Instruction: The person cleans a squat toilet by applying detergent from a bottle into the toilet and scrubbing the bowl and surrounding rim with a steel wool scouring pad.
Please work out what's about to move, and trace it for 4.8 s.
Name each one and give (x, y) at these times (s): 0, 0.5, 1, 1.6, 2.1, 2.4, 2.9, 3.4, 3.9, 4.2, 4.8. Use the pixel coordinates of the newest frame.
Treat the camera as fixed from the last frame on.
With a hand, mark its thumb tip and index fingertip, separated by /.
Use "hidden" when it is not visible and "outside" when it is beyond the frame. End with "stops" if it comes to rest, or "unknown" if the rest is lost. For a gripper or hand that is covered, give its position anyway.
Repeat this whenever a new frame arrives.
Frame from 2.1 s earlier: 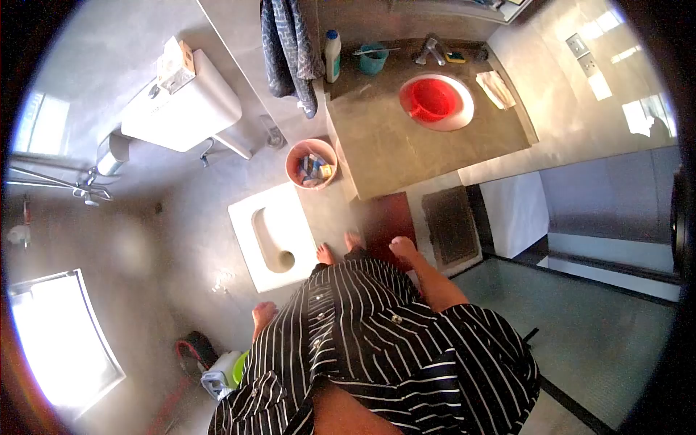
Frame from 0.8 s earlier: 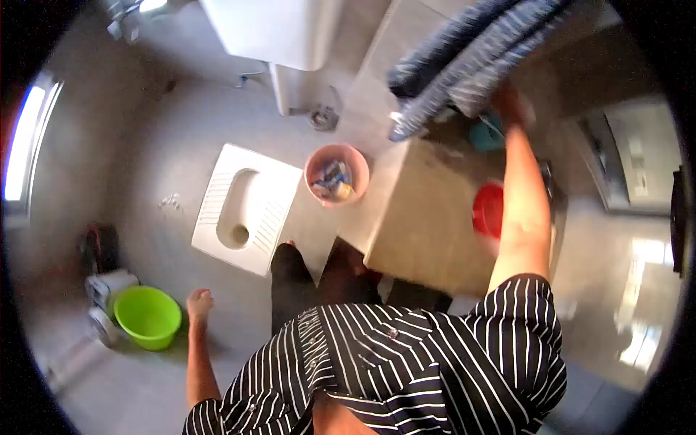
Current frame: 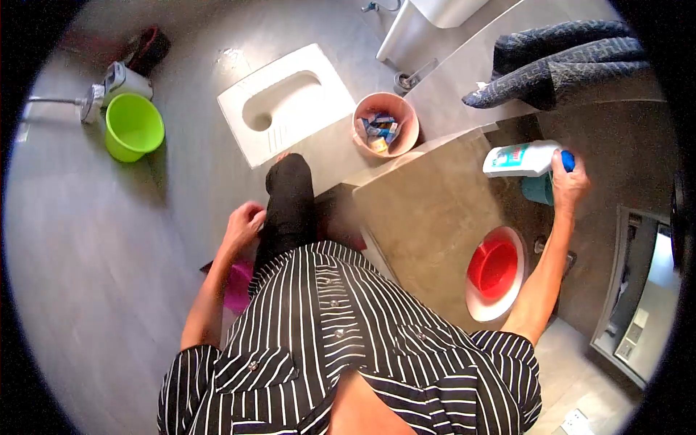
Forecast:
white detergent bottle: (522, 159) (514, 159) (488, 172) (255, 147) (242, 140) (239, 131) (229, 125) (208, 116) (185, 146) (190, 154) (224, 140)
blue bottle cap: (567, 161) (548, 168) (574, 218) (463, 195) (446, 204) (446, 204) (432, 207) (465, 223) (471, 228) (478, 228) (480, 234)
left hand: (263, 214)/(261, 211) (478, 171)/(493, 117) (486, 197)/(505, 169) (278, 164)/(265, 141) (255, 146)/(242, 137) (250, 139)/(237, 130) (240, 132)/(229, 124) (218, 121)/(205, 116) (192, 150)/(179, 147) (198, 160)/(191, 154) (232, 143)/(222, 141)
right hand: (557, 152)/(565, 151) (538, 165)/(550, 150) (587, 216)/(587, 209) (457, 205)/(488, 200) (416, 235)/(433, 225) (417, 239)/(440, 230) (427, 205)/(440, 193) (460, 220)/(477, 214) (466, 224)/(482, 221) (472, 224)/(486, 221) (475, 232)/(489, 228)

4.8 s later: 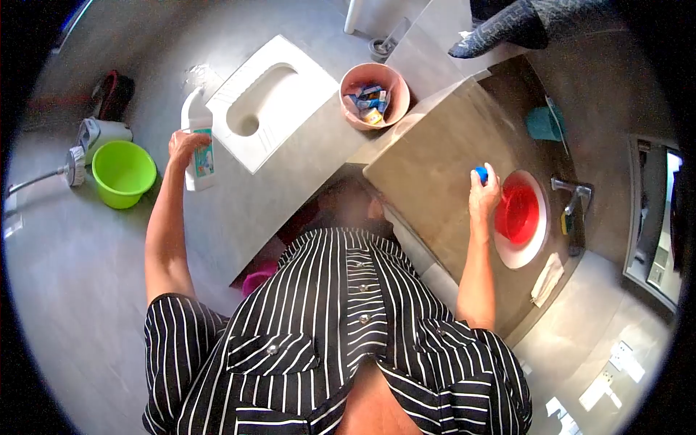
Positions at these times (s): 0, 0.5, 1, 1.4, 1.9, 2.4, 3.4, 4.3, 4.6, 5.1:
white detergent bottle: (199, 141) (208, 104) (206, 81) (253, 83) (411, 108) (431, 120) (445, 163) (440, 170) stops
blue bottle cap: (481, 174) (486, 188) (489, 173) (507, 119) (515, 108) (486, 122) (490, 190) (464, 207) stops
left hand: (206, 139)/(196, 140) (216, 103)/(206, 104) (215, 83)/(206, 77) (263, 96)/(255, 77) (416, 137)/(416, 100) (430, 148)/(429, 110) (438, 179)/(434, 151) (434, 184)/(432, 161) (436, 189)/(433, 160) (427, 188)/(427, 167)
right hand: (474, 173)/(487, 165) (480, 184)/(492, 182) (481, 171)/(492, 165) (492, 116)/(504, 107) (486, 115)/(491, 86) (480, 124)/(476, 99) (492, 166)/(490, 148) (474, 200)/(474, 167) (469, 203)/(477, 172) (461, 193)/(477, 180)

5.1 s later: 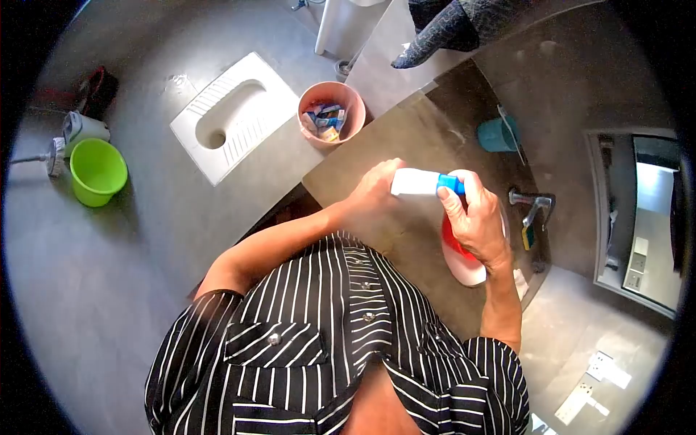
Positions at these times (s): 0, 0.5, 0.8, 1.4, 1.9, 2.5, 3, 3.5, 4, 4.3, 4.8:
white detergent bottle: (414, 183) (418, 145) (406, 58) outside outside outside outside hidden hidden hidden hidden
blue bottle cap: (450, 185) (484, 136) (461, 43) outside outside outside hidden hidden hidden hidden hidden
steel wool scouring pad: (538, 265) (538, 265) (538, 265) (538, 265) (551, 237) (135, 225) (130, 269) (123, 232) (133, 223) (138, 197) (171, 183)
left hand: (403, 197)/(405, 178) (414, 171)/(412, 142) (409, 78)/(396, 56) (403, 11)/outside (205, 125)/(203, 89) (138, 224)/(144, 218) (127, 261)/(128, 260) (119, 223)/(124, 224) (126, 202)/(131, 204) (134, 181)/(137, 181) (171, 182)/(174, 181)
right hand: (441, 190)/(454, 182) (453, 213)/(456, 201) (420, 245)/(424, 242) (521, 233)/(532, 238) (545, 240)/(550, 237) (138, 244)/(139, 208) (206, 279)/(209, 286) (175, 278)/(180, 272) (211, 187)/(212, 182) (164, 223)/(161, 229) (161, 179)/(163, 172)

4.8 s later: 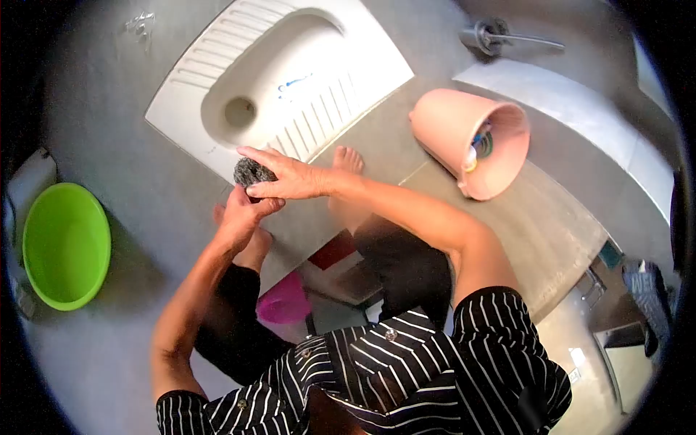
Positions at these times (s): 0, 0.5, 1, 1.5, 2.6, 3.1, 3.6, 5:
steel wool scouring pad: (253, 174) (304, 36) (284, 50) (296, 40) (204, 104) (172, 118) (176, 139) (165, 147)
left hand: (278, 200)/(271, 183) (144, 208)/(143, 209) (143, 218)/(131, 200) (135, 213)/(118, 194) (110, 209)/(99, 195) (111, 239)/(94, 211) (114, 245)/(95, 214) (115, 260)/(93, 227)
right hand: (253, 194)/(242, 152) (306, 45)/(306, 25) (292, 54)/(290, 49) (300, 47)/(304, 37) (210, 108)/(211, 104) (198, 123)/(177, 114) (193, 140)/(180, 132) (178, 140)/(177, 137)

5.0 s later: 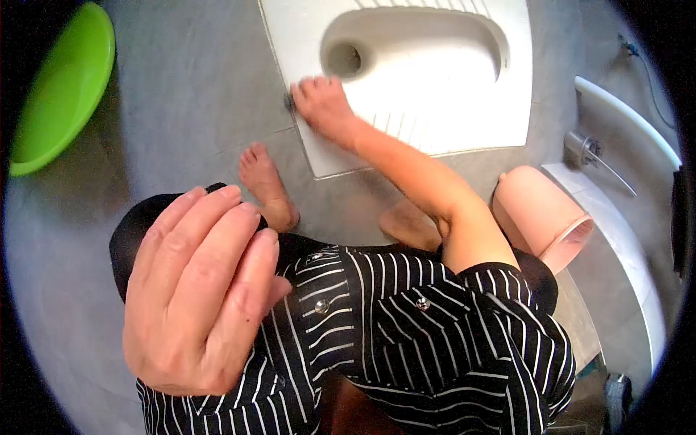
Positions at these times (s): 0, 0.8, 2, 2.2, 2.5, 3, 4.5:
steel wool scouring pad: (291, 102) (270, 47) outside (502, 7) (490, 10) (503, 16) (534, 38)
left hand: (279, 285)/(264, 230) (263, 281)/(251, 236) (294, 214)/(310, 156) (291, 216)/(309, 158) (298, 228)/(314, 171) (292, 272)/(307, 230) (291, 233)/(301, 179)
right hand: (305, 101)/(306, 98) (283, 44)/(282, 34) outside (506, 14)/(507, 12) (493, 17)/(496, 11) (506, 17)/(503, 13) (537, 28)/(532, 25)

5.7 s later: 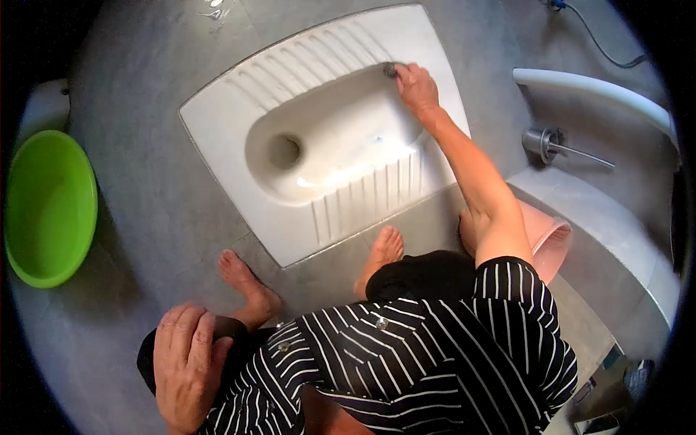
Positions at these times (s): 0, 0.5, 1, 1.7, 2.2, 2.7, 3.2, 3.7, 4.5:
steel wool scouring pad: (391, 71) (376, 88) (368, 91) (319, 159) (391, 141) (401, 159) (408, 155) (423, 154) (388, 187)
left hand: (221, 349)/(210, 322) (221, 349)/(210, 321) (220, 341)/(208, 315) (225, 343)/(215, 316) (253, 150)/(249, 145) (376, 160)/(367, 143) (359, 153)/(353, 149) (336, 103)/(332, 100) (577, 142)/(570, 123)
right hand: (398, 79)/(395, 68) (377, 95)/(378, 94) (374, 95)/(372, 96) (327, 158)/(325, 155) (390, 131)/(381, 132) (405, 150)/(387, 139) (414, 145)/(401, 134) (430, 145)/(420, 136) (396, 194)/(390, 183)

